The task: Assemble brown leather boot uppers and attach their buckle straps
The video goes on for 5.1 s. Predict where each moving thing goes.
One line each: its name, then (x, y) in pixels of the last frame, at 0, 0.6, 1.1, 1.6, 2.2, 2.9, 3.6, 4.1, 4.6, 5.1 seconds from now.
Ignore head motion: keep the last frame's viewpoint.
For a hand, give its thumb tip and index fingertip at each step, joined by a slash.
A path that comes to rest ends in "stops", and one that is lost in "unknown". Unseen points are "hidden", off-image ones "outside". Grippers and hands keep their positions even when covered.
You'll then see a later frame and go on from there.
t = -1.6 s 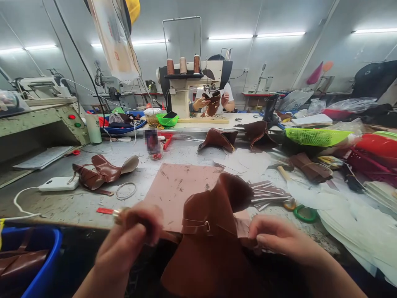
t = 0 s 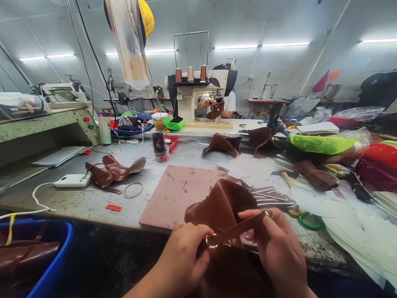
left hand: (204, 250)/(214, 241) (220, 257)/(226, 254) (207, 260)/(210, 256) (205, 258)/(206, 266) (208, 261)/(210, 266) (205, 262)/(205, 270) (202, 256)/(199, 270) (204, 253)/(210, 264) (204, 256)/(207, 262) (201, 257)/(210, 259)
right hand: (260, 215)/(253, 221) (222, 252)/(210, 250) (229, 250)/(213, 237) (219, 269)/(216, 261) (215, 245)/(213, 240) (216, 245)/(207, 246) (211, 254)/(201, 248) (217, 249)/(207, 242) (213, 250)/(204, 247) (216, 248)/(212, 255)

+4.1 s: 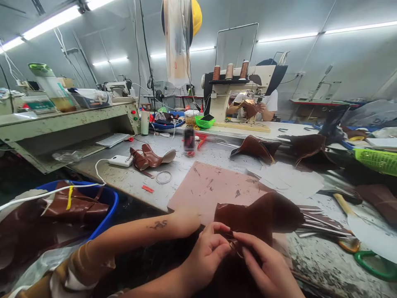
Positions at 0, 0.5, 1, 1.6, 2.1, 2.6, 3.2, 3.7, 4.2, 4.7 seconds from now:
brown leather boot upper with buckle straps: (248, 230) (248, 231) (245, 231) (244, 229) (243, 228) (242, 227) stops
left hand: (229, 245)/(234, 257) (228, 248)/(230, 255) (225, 248)/(233, 253) (239, 252)/(233, 243) (238, 244)/(232, 246) (225, 244)/(232, 237) (228, 244)/(237, 245) (243, 254)/(234, 247) (243, 248)/(242, 257) (242, 248)/(239, 255)
right hand: (242, 246)/(232, 237) (239, 246)/(229, 240) (242, 245)/(237, 250) (243, 237)/(241, 243) (239, 239)/(239, 240) (250, 233)/(247, 237) (242, 238)/(241, 244) (243, 239)/(244, 247) (243, 236)/(241, 244) (245, 230)/(244, 230)

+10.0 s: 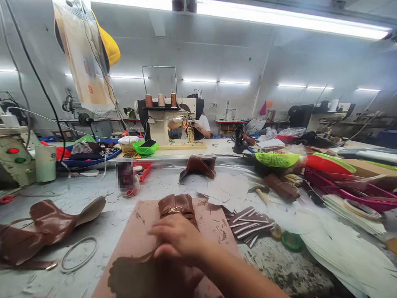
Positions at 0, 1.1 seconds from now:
left hand: (187, 248)/(179, 236) (209, 279)/(200, 246)
right hand: (156, 241)/(154, 228) (203, 190)/(204, 186)

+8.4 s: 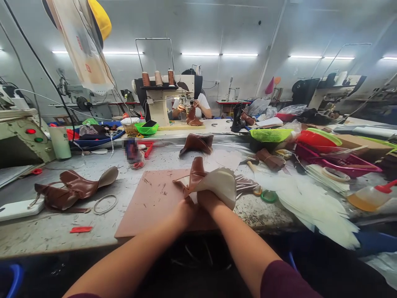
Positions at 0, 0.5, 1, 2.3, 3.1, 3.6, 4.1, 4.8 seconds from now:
brown leather boot upper with buckle straps: (208, 187) (194, 188) (178, 189) (194, 201) (200, 207) (201, 203) (201, 201) (199, 198)

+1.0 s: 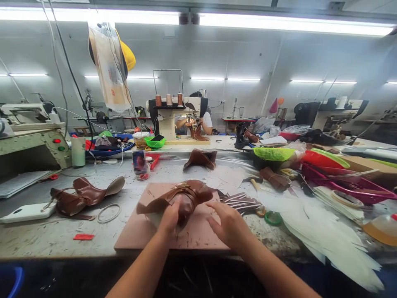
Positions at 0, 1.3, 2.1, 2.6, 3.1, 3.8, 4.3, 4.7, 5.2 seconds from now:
brown leather boot upper with buckle straps: (180, 201) (194, 215) (199, 220) (200, 216) (201, 215) (199, 211) (190, 212) (192, 211) (190, 215)
left hand: (185, 197)/(190, 198) (186, 216)/(189, 206) (189, 218)/(192, 218) (195, 227)/(206, 226) (197, 227)/(204, 223) (196, 219)/(207, 215) (196, 218)/(208, 210) (194, 219)/(210, 210) (199, 221)/(212, 216)
right hand: (208, 216)/(202, 206) (200, 224)/(201, 213) (206, 239)/(198, 220) (214, 235)/(207, 216) (216, 201)/(211, 202) (222, 195)/(215, 191) (208, 223)/(210, 206) (204, 228)/(209, 207) (206, 226)/(204, 213)

